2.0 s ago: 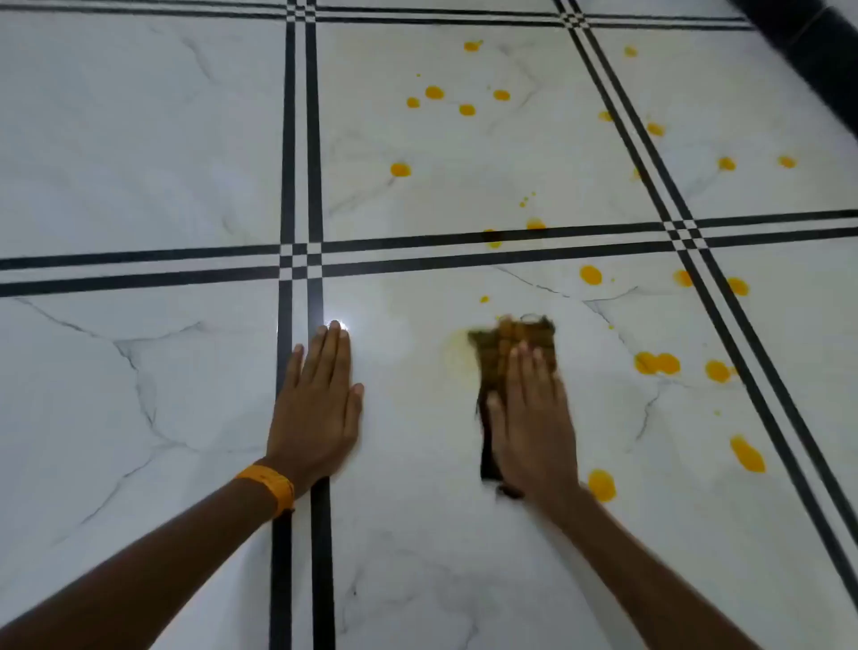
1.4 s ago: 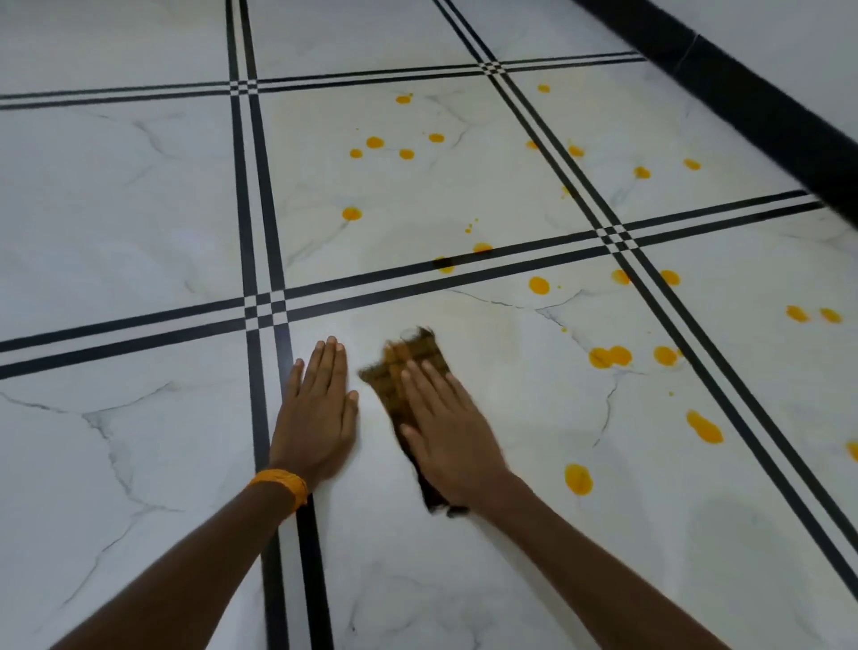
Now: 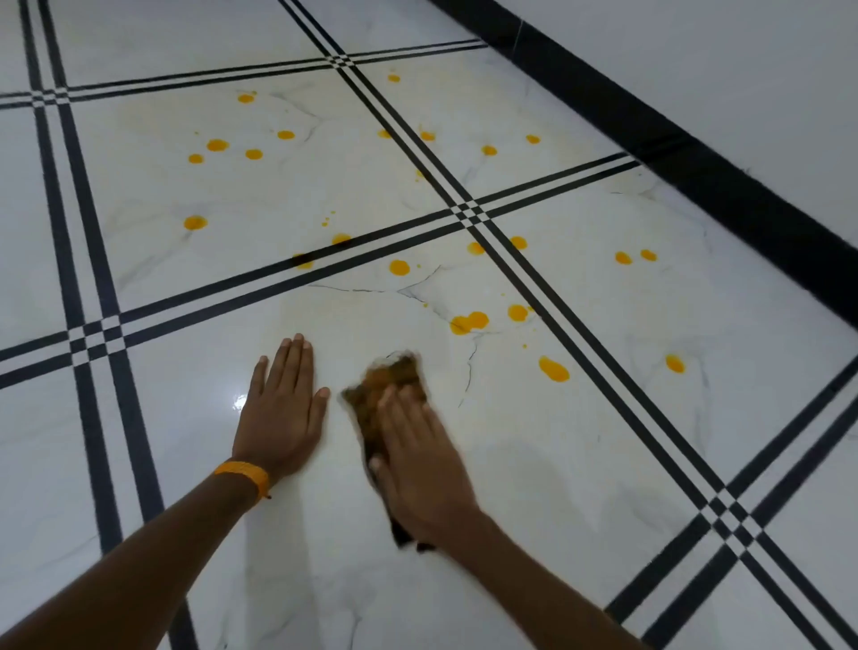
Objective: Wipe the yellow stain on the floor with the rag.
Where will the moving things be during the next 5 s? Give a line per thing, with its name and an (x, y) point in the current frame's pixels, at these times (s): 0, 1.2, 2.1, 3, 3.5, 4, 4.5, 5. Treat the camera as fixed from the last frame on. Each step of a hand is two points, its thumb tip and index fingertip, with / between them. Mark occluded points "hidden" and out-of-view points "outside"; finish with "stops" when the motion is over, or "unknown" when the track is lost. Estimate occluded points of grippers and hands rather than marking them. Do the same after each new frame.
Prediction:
brown and black plaid rag: (401, 449) (513, 471) (550, 428) (639, 315) (549, 393) (600, 418) (670, 398) (641, 362)
left hand: (321, 387)/(303, 344) (376, 386)/(353, 340) (407, 369)/(385, 326) (409, 369)/(383, 327) (414, 368)/(383, 325) (424, 367)/(395, 327) (423, 370)/(394, 328) (435, 371)/(400, 331)
right hand: (378, 455)/(390, 402) (495, 476)/(504, 426) (532, 429)/(543, 384) (636, 340)/(637, 328) (546, 362)/(568, 342) (589, 396)/(594, 357) (660, 374)/(677, 348) (630, 334)/(662, 316)

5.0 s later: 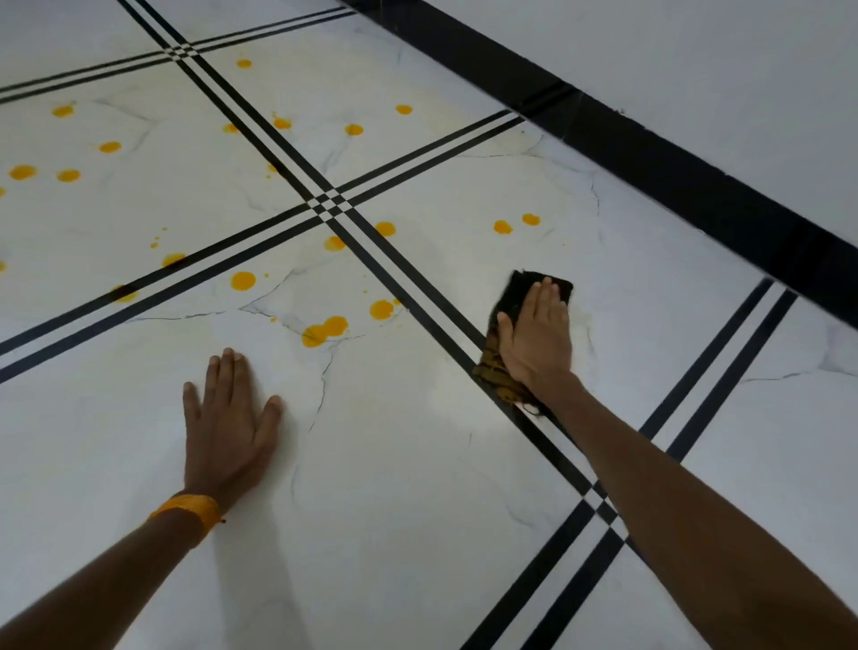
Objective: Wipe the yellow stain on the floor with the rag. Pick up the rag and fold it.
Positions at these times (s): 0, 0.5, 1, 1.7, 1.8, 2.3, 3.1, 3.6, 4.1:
brown and black plaid rag: (526, 340) (448, 341) (433, 375) (403, 320) (346, 349) (326, 395) (327, 415) (383, 368) (388, 370)
left hand: (274, 398)/(238, 356) (303, 378)/(262, 330) (301, 379)/(260, 331) (261, 388)/(212, 343) (259, 388)/(213, 342) (257, 391)/(213, 344) (256, 392)/(212, 346) (262, 390)/(213, 342) (274, 368)/(256, 346)
right hand: (507, 312)/(542, 286) (428, 319)/(459, 292) (406, 357)/(425, 314) (379, 296)/(412, 265) (321, 331)/(342, 289) (303, 387)/(297, 337) (301, 410)/(303, 356) (362, 358)/(376, 326) (361, 369)/(376, 364)

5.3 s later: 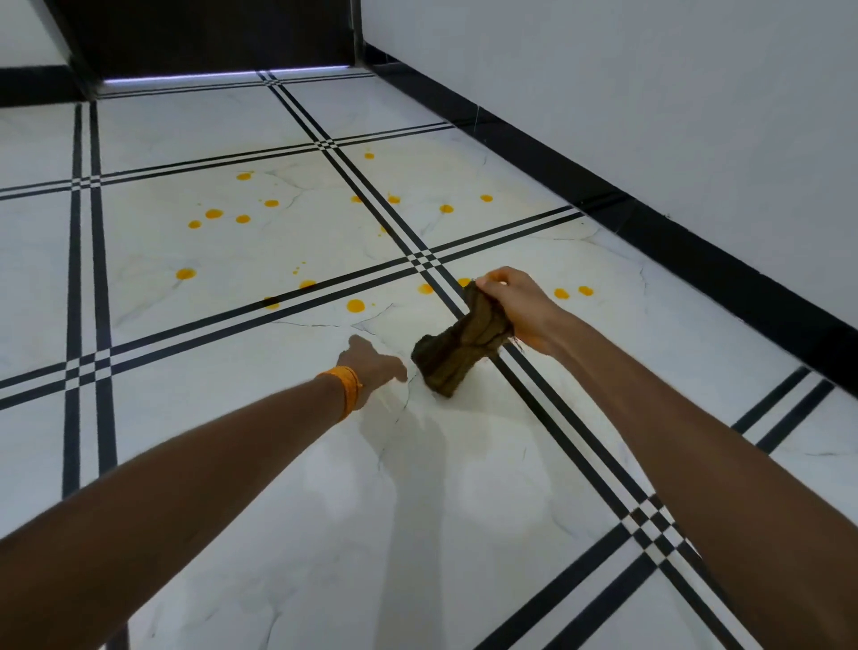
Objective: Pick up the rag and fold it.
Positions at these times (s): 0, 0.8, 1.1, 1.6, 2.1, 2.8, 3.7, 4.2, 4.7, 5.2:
brown and black plaid rag: (464, 342) (476, 316) (472, 318) (474, 310) (453, 310) (438, 336) (444, 314) (454, 326) (467, 287) (451, 294)
left hand: (408, 372)/(372, 348) (437, 301)/(442, 292) (409, 251)/(414, 254) (395, 202)/(458, 261) (465, 262)/(478, 266) (408, 301)/(394, 296) (401, 257)/(388, 270) (423, 308)/(432, 306) (430, 259)/(436, 254) (447, 256)/(455, 253)
right hand: (478, 280)/(476, 288) (490, 311)/(506, 308) (494, 259)/(485, 260) (497, 238)/(477, 253) (503, 249)/(467, 280) (483, 296)/(493, 278) (503, 309)/(508, 281) (517, 276)/(511, 265) (536, 249)/(527, 243) (486, 279)/(461, 274)

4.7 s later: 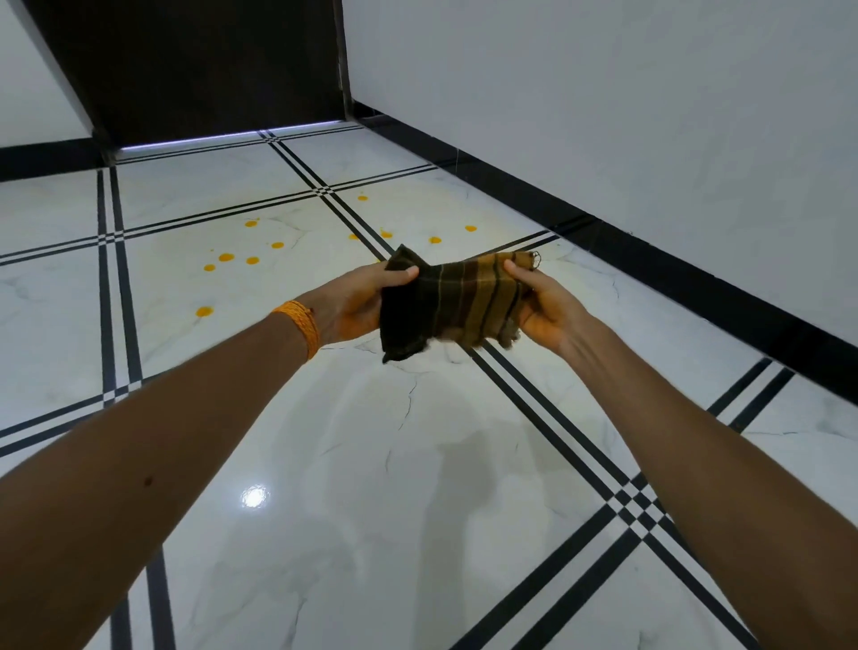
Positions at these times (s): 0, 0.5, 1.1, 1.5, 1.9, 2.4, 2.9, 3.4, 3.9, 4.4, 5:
brown and black plaid rag: (450, 300) (437, 306) (431, 312) (434, 310) (437, 297) (432, 315) (456, 343) (407, 330) (345, 245) outside outside
left hand: (418, 278)/(423, 276) (431, 276)/(438, 273) (393, 303)/(403, 289) (390, 301)/(399, 287) (370, 289)/(388, 274) (409, 310)/(385, 299) (467, 318)/(466, 314) (407, 320)/(411, 301) (320, 205)/(335, 205) outside outside
right hand: (504, 266)/(496, 262) (464, 291)/(445, 290) (476, 312)/(472, 291) (473, 308)/(469, 294) (505, 292)/(499, 275) (474, 295)/(464, 278) (462, 271)/(464, 255) (407, 312)/(393, 320) (341, 218)/(340, 223) outside outside

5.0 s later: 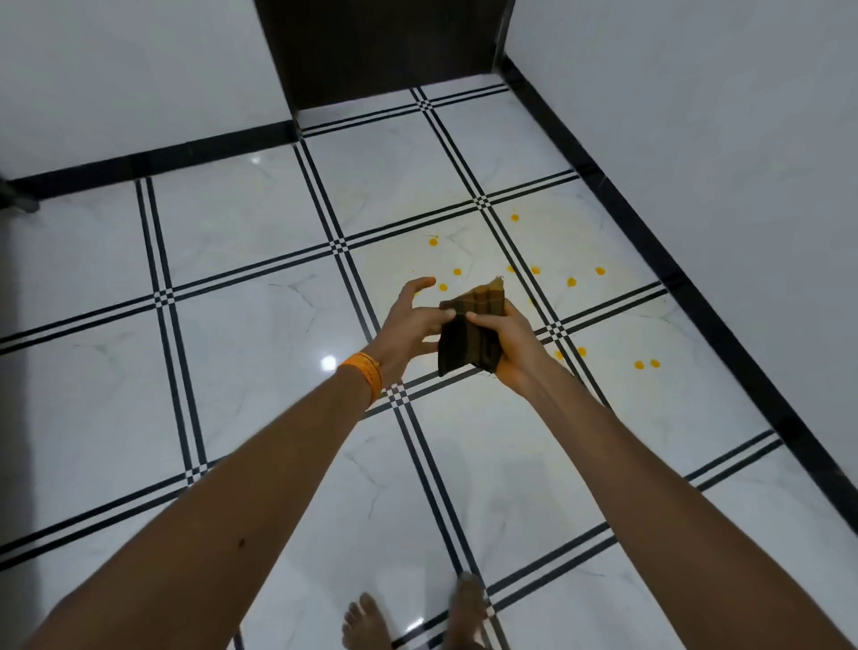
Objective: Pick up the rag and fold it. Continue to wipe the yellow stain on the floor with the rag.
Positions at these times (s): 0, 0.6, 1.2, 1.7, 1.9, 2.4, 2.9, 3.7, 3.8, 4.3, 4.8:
brown and black plaid rag: (471, 330) (432, 330) (439, 340) (442, 349) (455, 341) (441, 327) (410, 329) (457, 340) (449, 351) (492, 368) (521, 378)
left hand: (452, 314)/(438, 282) (425, 323)/(430, 314) (426, 343)/(429, 331) (398, 307)/(396, 291) (395, 300)/(393, 286) (391, 296)/(391, 280) (390, 295)/(390, 280) (393, 300)/(392, 285) (402, 311)/(404, 295) (451, 326)/(456, 310) (451, 325)/(457, 308)
right hand: (467, 317)/(467, 299) (426, 331)/(436, 316) (440, 348)/(461, 345) (437, 332)/(451, 324) (448, 325)/(464, 316) (437, 311)/(455, 305) (402, 317)/(412, 303) (449, 324)/(465, 316) (441, 338)/(453, 325) (485, 354)/(498, 341) (519, 357)/(536, 352)

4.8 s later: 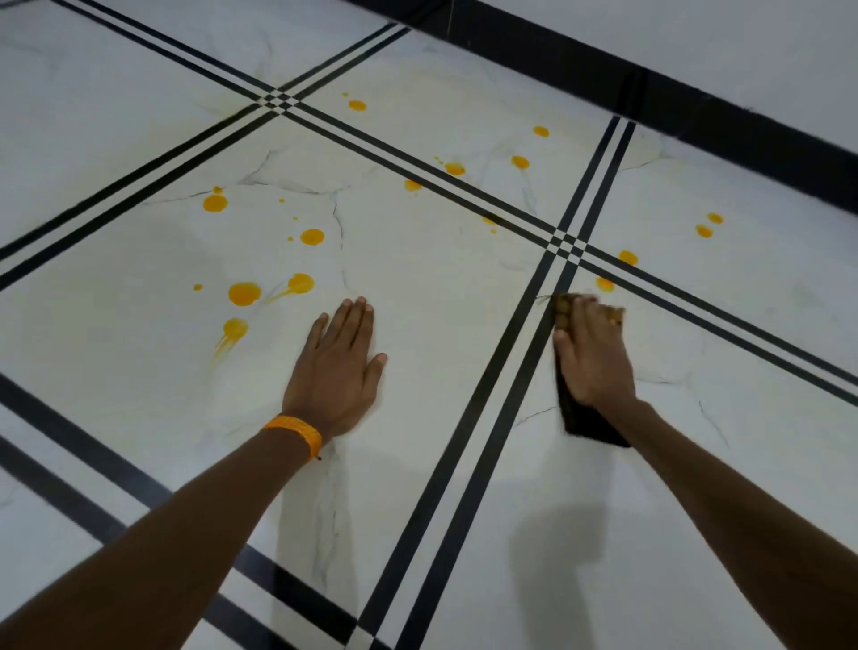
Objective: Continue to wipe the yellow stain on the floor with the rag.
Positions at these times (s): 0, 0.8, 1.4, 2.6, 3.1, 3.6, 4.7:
brown and black plaid rag: (591, 371) (509, 398) (471, 358) (219, 327) (213, 361) (260, 376) (409, 327)
left hand: (377, 354)/(363, 308) (376, 354)/(363, 310) (286, 351)/(269, 304) (108, 353)/(89, 312) (103, 353)/(88, 312) (108, 353)/(90, 312) (110, 355)/(89, 315)
right hand: (561, 330)/(577, 302) (471, 372)/(475, 325) (441, 322)/(467, 299) (170, 307)/(193, 274) (167, 351)/(175, 308) (215, 368)/(211, 322) (369, 292)/(393, 262)

